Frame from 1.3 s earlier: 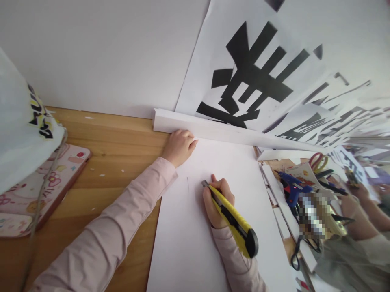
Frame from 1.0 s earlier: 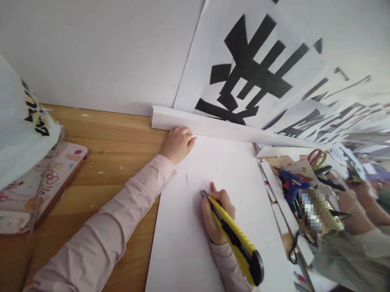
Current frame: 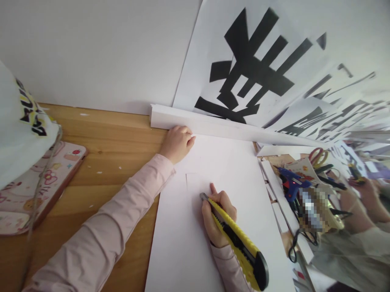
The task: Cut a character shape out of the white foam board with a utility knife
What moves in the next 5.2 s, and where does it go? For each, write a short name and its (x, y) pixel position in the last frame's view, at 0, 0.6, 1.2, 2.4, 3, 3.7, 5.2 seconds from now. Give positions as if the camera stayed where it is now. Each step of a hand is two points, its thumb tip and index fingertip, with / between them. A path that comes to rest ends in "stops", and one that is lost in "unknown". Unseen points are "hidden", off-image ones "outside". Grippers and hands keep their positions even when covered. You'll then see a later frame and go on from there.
yellow and black utility knife: (234, 236) (231, 172) (222, 178) (224, 191) (232, 236) (255, 186) (235, 154)
right hand: (202, 201)/(208, 206) (210, 157)/(213, 160) (205, 161)/(208, 163) (204, 171)/(208, 174) (203, 201)/(208, 204) (232, 180)/(224, 172) (211, 149)/(208, 156)

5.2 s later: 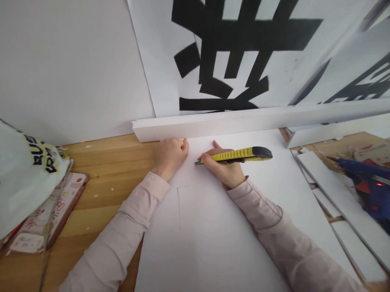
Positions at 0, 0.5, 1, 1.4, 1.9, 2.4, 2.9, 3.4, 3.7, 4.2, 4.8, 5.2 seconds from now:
yellow and black utility knife: (235, 156) (235, 153) (239, 153) (243, 154) (247, 154) (251, 155) (246, 152) (233, 152) (230, 154) (241, 154) (245, 149) (253, 149)
right hand: (201, 156)/(200, 165) (202, 155)/(200, 162) (206, 156)/(204, 164) (208, 157)/(209, 166) (211, 157)/(214, 166) (213, 156)/(215, 164) (211, 148)/(208, 157) (200, 152)/(199, 161) (199, 157)/(198, 165) (207, 157)/(207, 165) (212, 154)/(211, 160) (219, 146)/(217, 156)

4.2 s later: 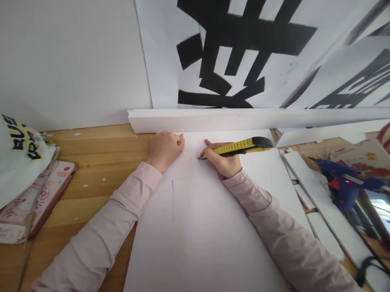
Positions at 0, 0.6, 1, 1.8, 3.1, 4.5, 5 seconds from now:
yellow and black utility knife: (236, 148) (240, 145) (247, 145) (239, 182) (217, 193) (221, 210) (223, 213)
left hand: (181, 136)/(175, 149) (181, 136)/(175, 149) (181, 136)/(175, 148) (186, 140)/(183, 147) stops
right hand: (204, 150)/(203, 158) (208, 148)/(207, 154) (215, 141)/(213, 150) (213, 160)/(219, 164) (202, 168)/(208, 173) (203, 179)/(209, 183) (204, 182)/(210, 186)

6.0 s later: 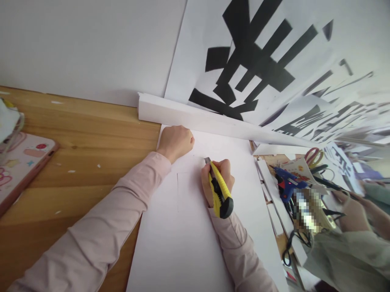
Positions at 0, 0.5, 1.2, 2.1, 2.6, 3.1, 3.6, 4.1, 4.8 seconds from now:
yellow and black utility knife: (219, 187) (222, 186) (224, 195) (226, 204) (227, 212) (233, 222) (234, 189) (218, 189) (224, 198)
right hand: (207, 165)/(212, 168) (209, 163)/(214, 167) (209, 172)/(213, 176) (210, 176)/(214, 181) (210, 181)/(214, 187) (214, 187)/(217, 191) (214, 163)/(218, 166) (207, 165)/(212, 168) (206, 172)/(212, 176)

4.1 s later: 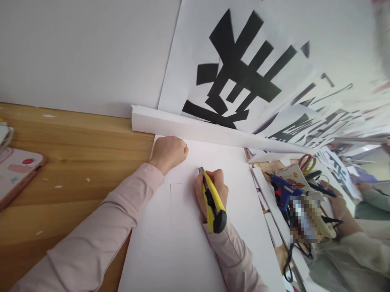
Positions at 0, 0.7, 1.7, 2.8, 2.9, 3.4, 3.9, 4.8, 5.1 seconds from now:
yellow and black utility knife: (212, 200) (218, 210) (222, 223) (227, 235) (229, 235) (222, 198) (210, 198) (219, 207) (223, 217)
left hand: (184, 145)/(178, 150) (184, 145)/(178, 150) (184, 146)/(178, 150) (184, 146)/(177, 151) (184, 145)/(177, 152) (185, 142)/(184, 144) (183, 143)/(184, 147) stops
right hand: (200, 174)/(205, 177) (200, 182)/(206, 186) (203, 190)/(209, 198) (204, 200)/(208, 206) (207, 199)/(210, 204) (204, 173)/(210, 175) (200, 174)/(205, 176) (202, 181)/(206, 187) (203, 187)/(208, 193)

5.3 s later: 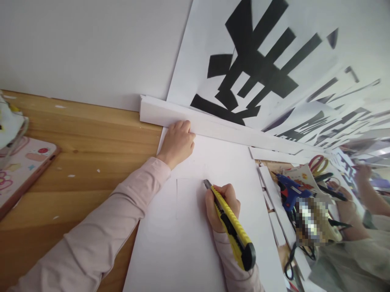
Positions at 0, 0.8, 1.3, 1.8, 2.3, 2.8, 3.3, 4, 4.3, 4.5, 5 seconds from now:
yellow and black utility knife: (230, 221) (226, 195) (215, 194) (218, 204) (232, 194) (224, 194) (227, 211) (229, 223) (231, 227) (232, 230) (231, 237)
right hand: (210, 188)/(214, 194) (209, 170)/(215, 173) (205, 170)/(209, 174) (205, 176)/(211, 182) (213, 168)/(218, 172) (207, 169)/(212, 175) (208, 179)/(213, 187) (208, 189)/(215, 197) (209, 192)/(216, 201) (209, 193)/(216, 202) (208, 196)/(215, 204)

